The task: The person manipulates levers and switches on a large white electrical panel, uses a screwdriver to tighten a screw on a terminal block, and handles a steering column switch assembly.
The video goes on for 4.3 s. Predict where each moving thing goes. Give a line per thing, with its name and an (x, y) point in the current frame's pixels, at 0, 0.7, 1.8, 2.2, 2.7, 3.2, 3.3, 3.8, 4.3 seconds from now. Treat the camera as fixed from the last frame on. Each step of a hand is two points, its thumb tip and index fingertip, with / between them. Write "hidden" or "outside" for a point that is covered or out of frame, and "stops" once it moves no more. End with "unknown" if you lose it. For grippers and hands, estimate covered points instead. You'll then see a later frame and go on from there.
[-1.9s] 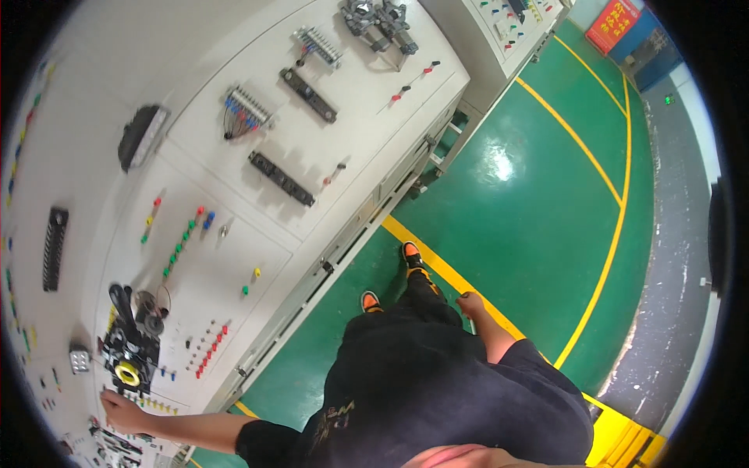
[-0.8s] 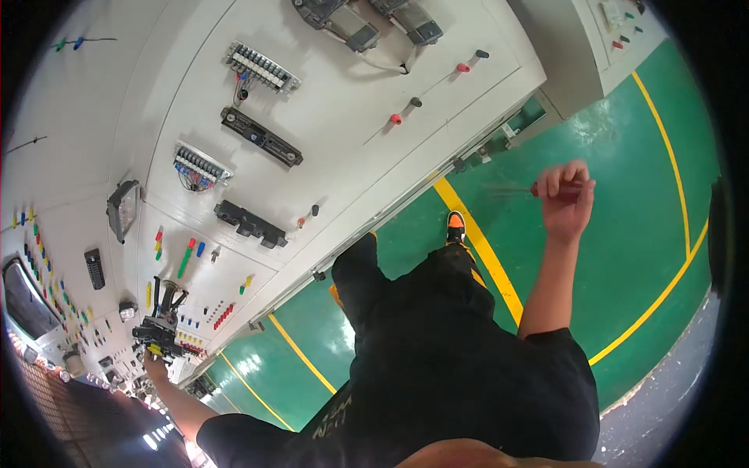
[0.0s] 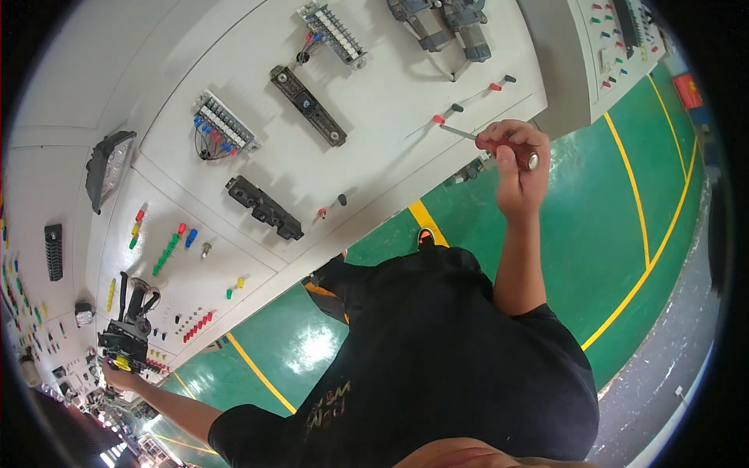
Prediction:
red-handled screwdriver: (489, 143) (484, 156) (492, 142) (493, 145) (488, 150) (490, 154) (493, 151) (492, 151) (497, 156)
right hand: (505, 146)/(515, 139) (492, 166)/(509, 159) (504, 151)/(526, 140) (506, 154)/(526, 145) (502, 166)/(518, 148) (504, 162)/(525, 142) (504, 162)/(523, 143) (505, 161)/(524, 137) (512, 165)/(517, 150)

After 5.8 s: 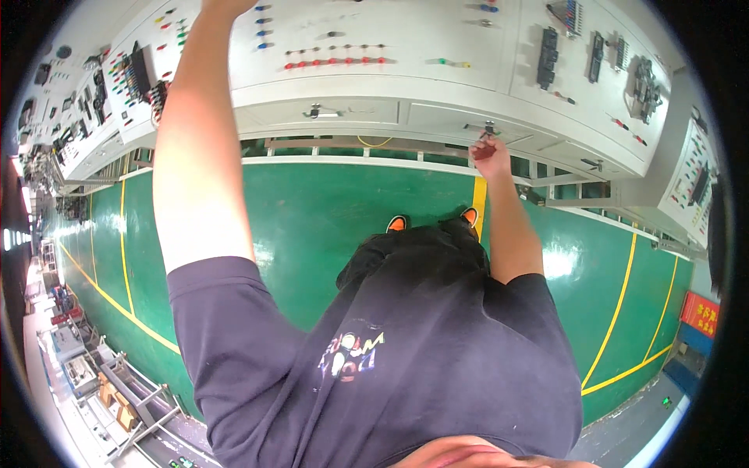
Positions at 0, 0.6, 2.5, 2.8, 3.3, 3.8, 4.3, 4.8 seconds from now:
red-handled screwdriver: (483, 151) (504, 220) (496, 244) (491, 233) (492, 213) (478, 151) (469, 128) (484, 106)
empty white metal drawer: (470, 124) (485, 165) (482, 194) (481, 193) (483, 180) (486, 139) (462, 126) (463, 126)
right hand: (490, 140)/(490, 138) (497, 210)/(492, 207) (481, 238)/(493, 246) (475, 231)/(489, 234) (480, 209)/(491, 210) (464, 147)/(466, 138) (472, 113)/(476, 112) (476, 93)/(472, 94)

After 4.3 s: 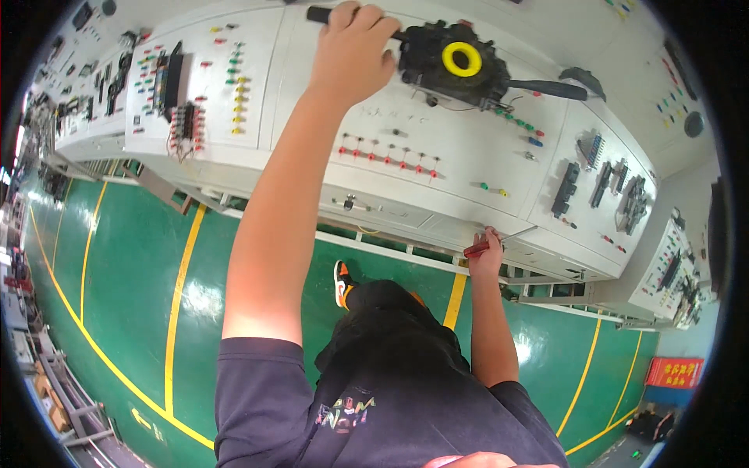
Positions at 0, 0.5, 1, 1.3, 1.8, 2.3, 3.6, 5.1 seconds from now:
red-handled screwdriver: (485, 245) (500, 225) (495, 216) (493, 213) (483, 227) (462, 411) (445, 413) (458, 401)
white metal drawer with orange packet: (357, 206) (357, 206) (357, 206) (359, 204) (366, 206) (368, 213) hidden (388, 231)
left hand: (387, 55)/(398, 27) (379, 65)/(394, 35) (330, 202)/(331, 204) (340, 193)/(345, 195) (338, 190)/(343, 202) (338, 194)/(342, 205) (387, 193)/(377, 190) (355, 223)/(367, 223)
right hand: (490, 231)/(493, 230) (497, 213)/(492, 212) (488, 205)/(486, 208) (487, 205)/(485, 208) (471, 236)/(474, 237) (450, 414)/(449, 415) (437, 413)/(436, 413) (452, 399)/(449, 400)

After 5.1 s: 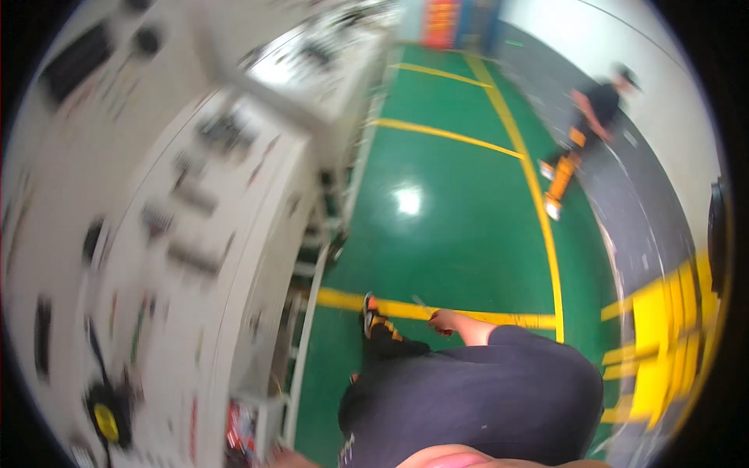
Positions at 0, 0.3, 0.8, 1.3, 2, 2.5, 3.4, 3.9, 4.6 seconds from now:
red-handled screwdriver: (434, 318) (420, 316) (392, 312) (276, 391) (252, 436) (246, 432) (247, 452) (257, 446) (258, 466)
white metal drawer with orange packet: (252, 427) (260, 448) (260, 453) (261, 453) (264, 455) (266, 452) (255, 465) stops
left hand: (255, 441)/(254, 428) (281, 463)/(281, 453) (279, 462)/(280, 455) (282, 460)/(280, 453) (291, 464)/(287, 455) (291, 466)/(294, 457) outside outside (288, 452)/outside
right hand: (431, 326)/(434, 327) (437, 324)/(440, 323) (398, 317)/(396, 316) (285, 393)/(277, 387) (257, 433)/(253, 429) (246, 431)/(245, 426) (253, 453)/(247, 447) (259, 445)/(254, 440) (255, 462)/(248, 458)

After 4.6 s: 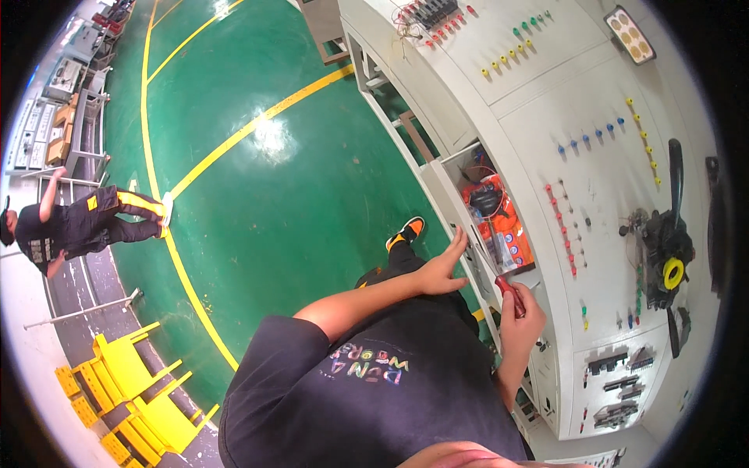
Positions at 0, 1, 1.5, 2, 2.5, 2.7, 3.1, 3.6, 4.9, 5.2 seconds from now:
red-handled screwdriver: (501, 282) (468, 144) (459, 131) (440, 171) (397, 201) (374, 218) (441, 73) (450, 82) outside outside
white metal drawer with orange packet: (477, 232) hidden hidden (490, 194) hidden hidden hidden hidden hidden hidden
thin loose wires: (406, 28) (406, 28) (406, 28) (406, 28) (406, 28) (406, 28) (406, 26) (407, 20) outside outside
left hand: (466, 278)/(466, 230) (402, 201)/(401, 197) (308, 253)/(304, 255) (290, 99)/(292, 105) (320, 93)/(320, 96) (357, 40)/(360, 42) (405, 19)/(398, 21) (404, 18)/(393, 18) (255, 140)/(257, 162) (247, 153)/(250, 168)
right hand: (509, 293)/(515, 285) (487, 159)/(485, 152) (448, 121)/(458, 126) (432, 169)/(440, 173) (336, 263)/(337, 269) (396, 191)/(392, 199) (436, 65)/(442, 71) (443, 76)/(444, 78) outside/(353, 1) outside

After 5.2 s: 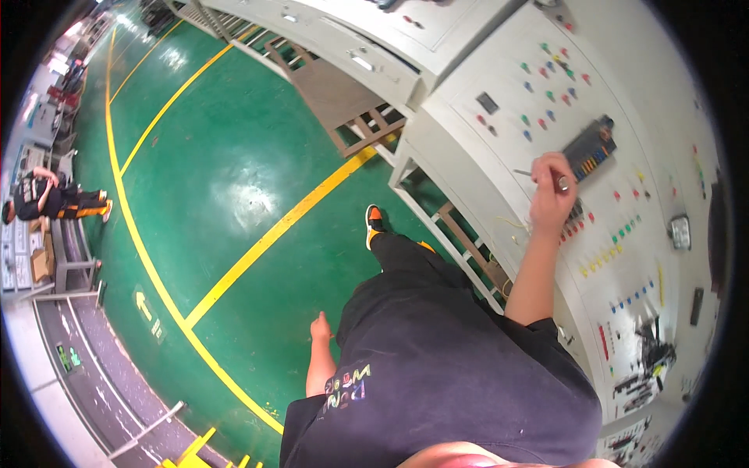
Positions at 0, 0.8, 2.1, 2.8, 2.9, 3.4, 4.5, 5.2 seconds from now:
red-handled screwdriver: (548, 179) (496, 128) (499, 117) (491, 120) (488, 125) (489, 120) (487, 128) (493, 126)
left hand: (320, 309)/(329, 322) (272, 258)/(278, 268) (242, 245)/(246, 251) (233, 255)/(236, 262) (235, 254)/(238, 260) (236, 239)/(239, 245) (235, 239)/(239, 245) (239, 245)/(242, 250)
right hand: (539, 168)/(542, 170) (488, 125)/(494, 119) (491, 114)/(506, 116) (490, 121)/(502, 121) (486, 121)/(498, 120) (488, 121)/(494, 122) (485, 126)/(493, 128) (489, 123)/(498, 133)

